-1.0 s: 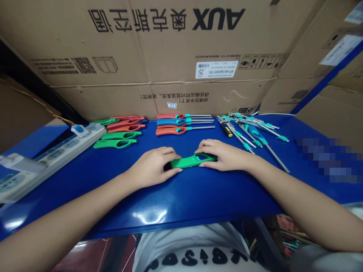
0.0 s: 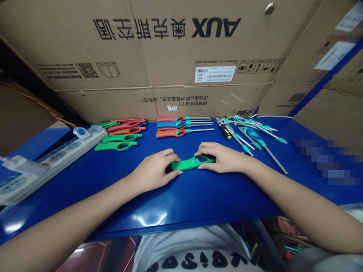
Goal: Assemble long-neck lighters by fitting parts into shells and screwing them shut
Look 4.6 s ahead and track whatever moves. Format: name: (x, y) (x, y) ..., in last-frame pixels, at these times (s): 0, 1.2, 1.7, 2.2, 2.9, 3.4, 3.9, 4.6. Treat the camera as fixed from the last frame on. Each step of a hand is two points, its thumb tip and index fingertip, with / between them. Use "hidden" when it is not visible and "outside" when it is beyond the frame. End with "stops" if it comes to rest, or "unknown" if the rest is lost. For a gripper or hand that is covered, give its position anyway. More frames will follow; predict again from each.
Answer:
green long-neck lighter: (193, 162) (193, 162) (190, 160) (190, 157) (188, 160) (188, 160) (187, 150) (185, 156)
teal neck collar: hidden hidden hidden hidden (236, 148) (226, 143) (219, 139) (200, 153)
left hand: (180, 171)/(181, 164) (177, 171)/(182, 164) (181, 165)/(181, 163) (181, 165)/(182, 156) (183, 167)/(180, 166) (184, 169)/(184, 163) (176, 158)/(176, 154) (183, 162)/(177, 168)
right hand: (199, 169)/(194, 158) (202, 167)/(193, 156) (201, 162)/(197, 161) (203, 157)/(200, 157) (200, 158)/(192, 158) (199, 159)/(196, 157) (217, 143)/(216, 139) (203, 156)/(199, 154)

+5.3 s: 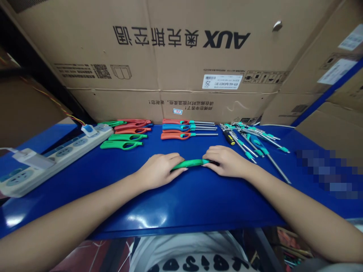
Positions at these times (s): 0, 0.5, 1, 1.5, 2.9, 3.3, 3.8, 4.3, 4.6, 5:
green long-neck lighter: (192, 163) (196, 167) (197, 166) (207, 170) (202, 174) (202, 175) (208, 171) stops
black and yellow screwdriver: (229, 138) (231, 137) (233, 137) hidden (168, 142) (169, 144) (211, 133) (211, 136) stops
teal neck collar: (205, 162) (210, 163) (213, 164) (220, 166) hidden hidden (223, 166) hidden hidden hidden
small metal screw: hidden hidden hidden hidden (144, 156) (145, 154) (188, 158) (187, 162) stops
left hand: (186, 169)/(185, 166) (185, 173)/(186, 164) (184, 169)/(188, 161) (189, 177)/(196, 168) (192, 183)/(196, 174) (191, 183)/(196, 174) (194, 179)/(195, 162) (191, 167)/(192, 165) stops
right hand: (204, 165)/(204, 163) (215, 147)/(222, 145) (229, 140)/(236, 136) unknown

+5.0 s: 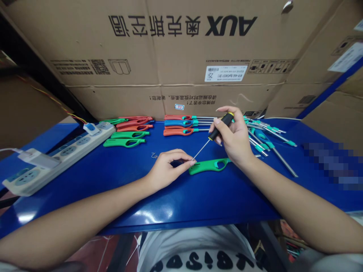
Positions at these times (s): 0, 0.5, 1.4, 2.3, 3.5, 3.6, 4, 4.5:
green long-neck lighter: (213, 165) (213, 165) (205, 166) stops
black and yellow screwdriver: (217, 132) (216, 130) (205, 139) (200, 142) (197, 139) (196, 139) (200, 139) (198, 142)
left hand: (195, 162)/(196, 164) (195, 164)/(196, 165) (198, 174)/(199, 161) stops
right hand: (214, 118)/(220, 111) (210, 126)/(215, 108) (198, 150)/(201, 118) (194, 154)/(194, 124) (196, 149)/(190, 122) (196, 147)/(190, 123) (200, 142)/(192, 120) (201, 148)/(187, 128)

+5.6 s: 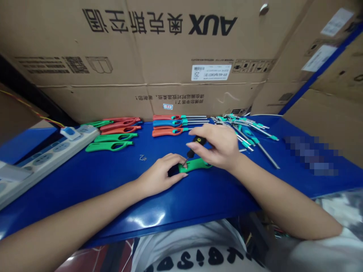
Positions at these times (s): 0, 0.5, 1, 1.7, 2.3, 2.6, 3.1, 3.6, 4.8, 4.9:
black and yellow screwdriver: (195, 147) (191, 140) (189, 141) (198, 141) (190, 139) (195, 143) (192, 140) (190, 139) (194, 144) (191, 142)
right hand: (189, 144)/(185, 133) (192, 137)/(179, 123) (197, 131)/(177, 125) (186, 143)/(186, 129) (194, 133)/(179, 119) (191, 139)/(185, 127) (195, 134)/(182, 121) (195, 134)/(178, 121) (189, 141)/(182, 128) (195, 136)/(179, 123)

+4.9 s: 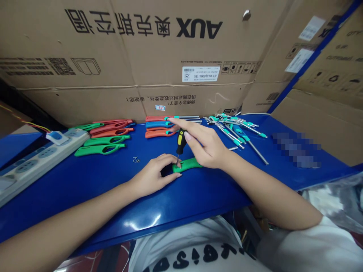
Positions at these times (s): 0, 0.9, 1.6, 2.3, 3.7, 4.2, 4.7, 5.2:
right hand: (185, 136)/(169, 124) (179, 143)/(171, 130) (184, 138)/(168, 122) (176, 144)/(173, 132) (175, 151)/(172, 137) (178, 143)/(174, 130) (180, 143)/(168, 134) (179, 144)/(169, 132)

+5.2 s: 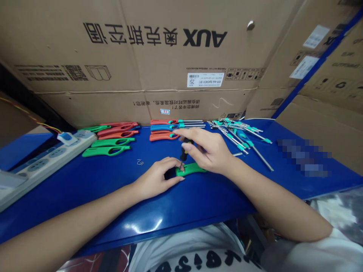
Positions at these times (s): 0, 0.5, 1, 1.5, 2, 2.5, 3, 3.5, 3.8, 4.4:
green long-neck lighter: (195, 168) (190, 171) (187, 162) (181, 143) (169, 134) stops
black and yellow screwdriver: (185, 150) (193, 150) (238, 103) (228, 119) (219, 130) (220, 133) stops
teal neck collar: hidden hidden (201, 156) (194, 141) (181, 132) stops
green lighter shell: (96, 129) (96, 129) (96, 129) (96, 129) (96, 129) (96, 129) (97, 126) (97, 123) (97, 122) (178, 162)
left hand: (184, 178)/(184, 173) (183, 177)/(183, 172) (169, 172)/(177, 163) (166, 145)/(173, 140) (160, 136)/(161, 132) (157, 134)/(157, 129) (120, 128)/(117, 126) (100, 131)/(103, 128) (97, 123)/(102, 121) (184, 170)/(189, 160)
right hand: (183, 148)/(174, 136) (174, 155)/(172, 143) (218, 112)/(220, 106) (216, 123)/(216, 121) (213, 136)/(211, 132) (214, 137)/(212, 134) (209, 132)/(205, 132) (207, 134)/(204, 133) (206, 134)/(204, 135) (194, 170)/(190, 168)

